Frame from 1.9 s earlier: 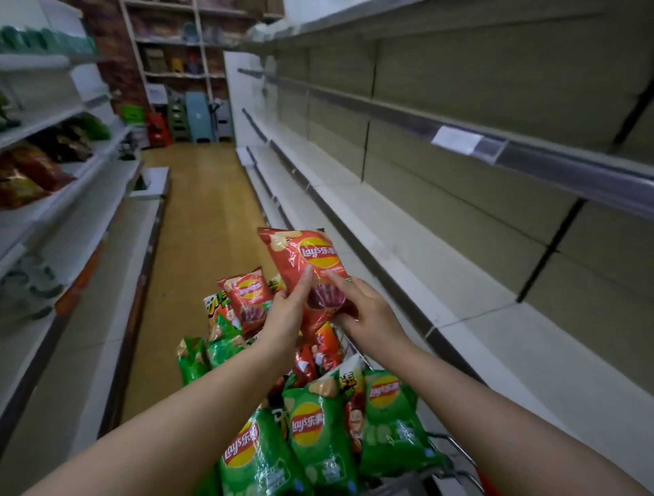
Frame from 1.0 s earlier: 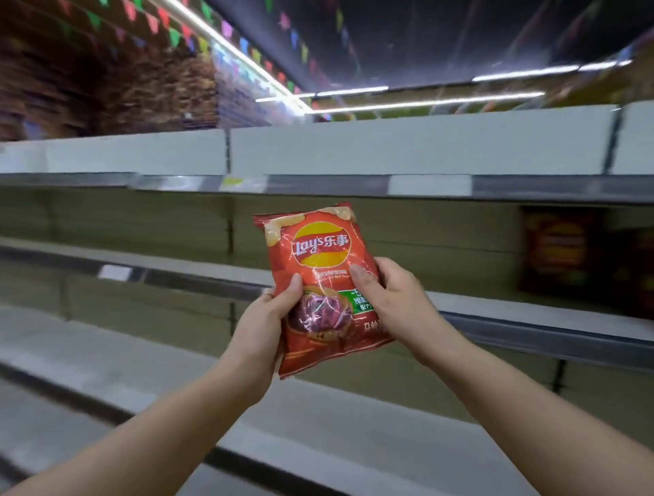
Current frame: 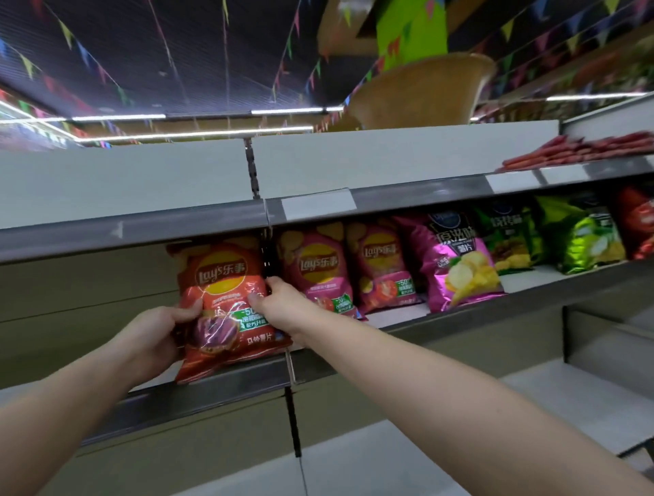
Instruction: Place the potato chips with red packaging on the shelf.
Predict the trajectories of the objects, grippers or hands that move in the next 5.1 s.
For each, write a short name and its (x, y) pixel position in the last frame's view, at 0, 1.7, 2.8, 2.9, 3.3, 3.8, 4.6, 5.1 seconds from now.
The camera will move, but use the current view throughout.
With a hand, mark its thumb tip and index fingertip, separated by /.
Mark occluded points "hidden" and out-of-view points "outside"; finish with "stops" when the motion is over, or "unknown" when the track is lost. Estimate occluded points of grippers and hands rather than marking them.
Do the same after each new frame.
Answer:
red Lay's chip bag: (227, 305) (240, 284) (240, 275) stops
left hand: (209, 306)/(214, 310) (219, 289)/(218, 289) outside outside unknown
right hand: (246, 293)/(257, 288) (255, 285)/(260, 277) (32, 393)/outside outside unknown

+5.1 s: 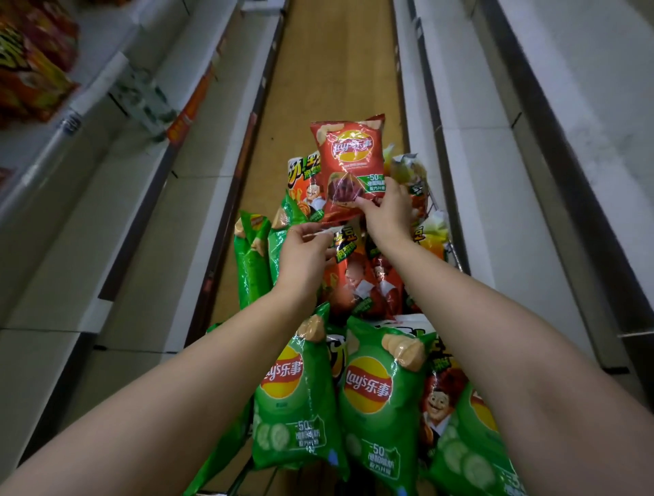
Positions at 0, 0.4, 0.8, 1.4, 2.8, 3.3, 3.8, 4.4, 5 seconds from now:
red Lay's chip bag: (352, 166) (312, 181) hidden hidden hidden hidden hidden hidden hidden
left hand: (328, 228)/(321, 225) (314, 222)/(305, 214) unknown
right hand: (360, 194)/(382, 179) (344, 258)/(374, 212) unknown

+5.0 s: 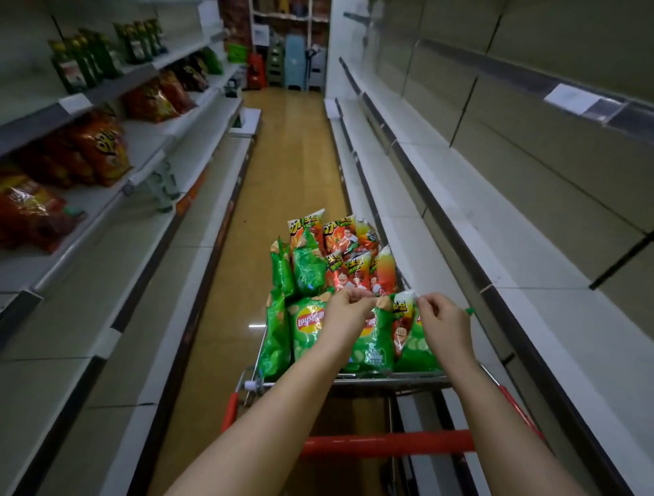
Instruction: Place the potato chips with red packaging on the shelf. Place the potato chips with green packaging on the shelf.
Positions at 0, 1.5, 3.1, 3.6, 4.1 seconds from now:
green Lay's chip bag: (420, 346) (440, 263) hidden hidden hidden
left hand: (374, 299)/(376, 299) (431, 276)/(418, 268) unknown
right hand: (423, 297)/(416, 310) (467, 278)/(489, 262) unknown

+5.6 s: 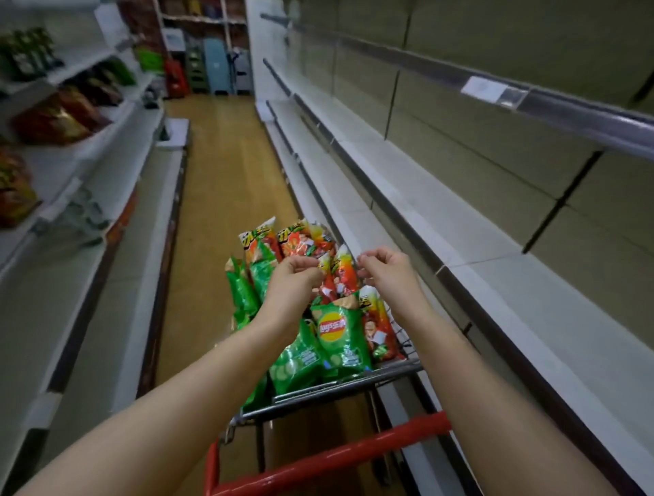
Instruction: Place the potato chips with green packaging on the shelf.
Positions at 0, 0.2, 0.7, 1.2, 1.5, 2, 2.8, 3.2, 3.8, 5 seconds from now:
green Lay's chip bag: (340, 337) (340, 337) (342, 337) (357, 301) (384, 260) (639, 236) hidden hidden hidden hidden
left hand: (320, 277)/(320, 268) (313, 302)/(313, 296) (326, 329)/(322, 326) (343, 300)/(321, 298) (374, 263)/(353, 259) (586, 226)/(557, 226) unknown
right hand: (358, 261)/(353, 267) (338, 288)/(343, 288) (338, 331)/(369, 320) (357, 295)/(366, 293) (391, 255)/(391, 257) outside/(635, 224) unknown

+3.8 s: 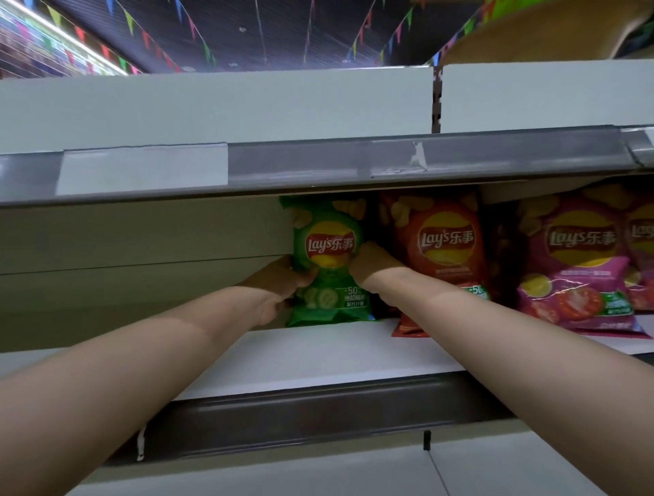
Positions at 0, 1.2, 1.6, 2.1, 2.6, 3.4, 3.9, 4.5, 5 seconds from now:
green Lay's chip bag: (329, 261) hidden hidden hidden hidden hidden hidden hidden (317, 274)

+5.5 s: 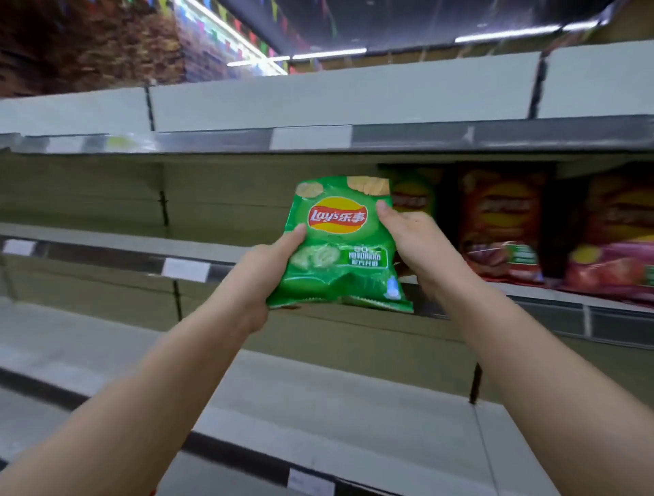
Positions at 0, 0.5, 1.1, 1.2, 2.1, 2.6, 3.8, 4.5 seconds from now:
green Lay's chip bag: (340, 243) (402, 214) (405, 218) (403, 218) (323, 252) hidden hidden hidden
left hand: (307, 227)/(316, 253) (392, 226)/(391, 231) (395, 251)/(390, 248) (396, 249)/(389, 245) (124, 312)/(106, 292) outside outside outside
right hand: (369, 199)/(367, 239) (420, 218)/(429, 213) (435, 238)/(439, 239) (430, 235)/(442, 235) (131, 268)/(130, 252) outside outside outside

